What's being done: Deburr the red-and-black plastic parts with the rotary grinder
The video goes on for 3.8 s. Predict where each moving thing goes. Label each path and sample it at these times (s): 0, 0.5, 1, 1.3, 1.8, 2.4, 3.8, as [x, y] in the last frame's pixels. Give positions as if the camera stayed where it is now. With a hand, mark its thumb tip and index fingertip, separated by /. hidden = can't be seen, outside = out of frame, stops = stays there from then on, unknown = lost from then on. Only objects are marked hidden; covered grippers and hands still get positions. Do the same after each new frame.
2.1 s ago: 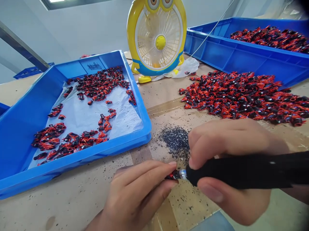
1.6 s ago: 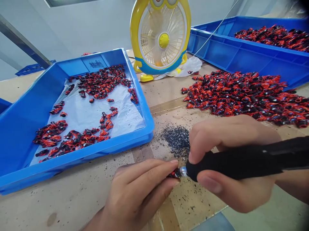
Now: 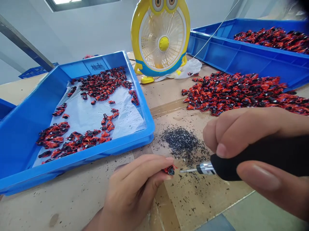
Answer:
black rotary grinder: [256, 160] [252, 165] [246, 175] [245, 170] [245, 171] hidden [289, 151]
red-and-black plastic part: [169, 170] [171, 171] [173, 172] [174, 171] [174, 172] [169, 168] [178, 123]
left hand: [171, 171]/[174, 164] [172, 174]/[177, 166] [174, 176]/[177, 164] [175, 177]/[178, 163] [177, 177]/[179, 163] [171, 171]/[174, 164] [173, 128]/[177, 121]

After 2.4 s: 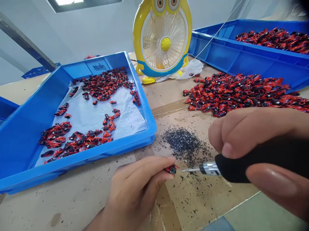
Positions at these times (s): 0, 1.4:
red-and-black plastic part: [171, 169] [179, 123]
left hand: [173, 172]/[175, 166] [175, 129]/[179, 122]

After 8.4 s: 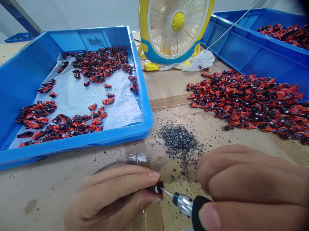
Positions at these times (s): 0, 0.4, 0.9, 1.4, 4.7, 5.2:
black rotary grinder: [200, 212] [196, 211] [197, 212] [199, 214] [224, 216] [237, 219]
right hand: [188, 219]/[199, 230] [180, 227]/outside unknown

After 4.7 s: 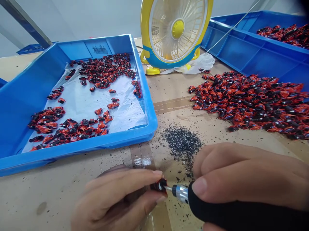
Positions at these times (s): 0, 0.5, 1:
black rotary grinder: [232, 212] [245, 217] hidden
right hand: [184, 210]/[199, 199] outside/[219, 202] [202, 215]/[216, 206]

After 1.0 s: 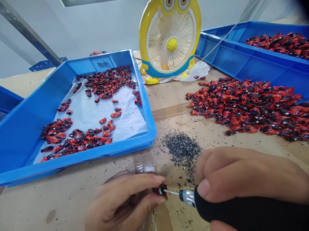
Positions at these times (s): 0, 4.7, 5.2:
black rotary grinder: [244, 211] [228, 212] [227, 208]
right hand: [194, 213]/[205, 204] [180, 213]/[194, 196] unknown

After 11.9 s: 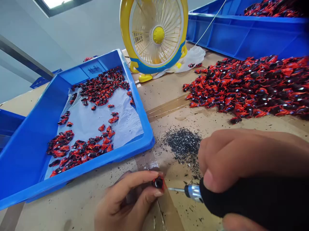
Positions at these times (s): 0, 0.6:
black rotary grinder: [246, 200] [238, 201]

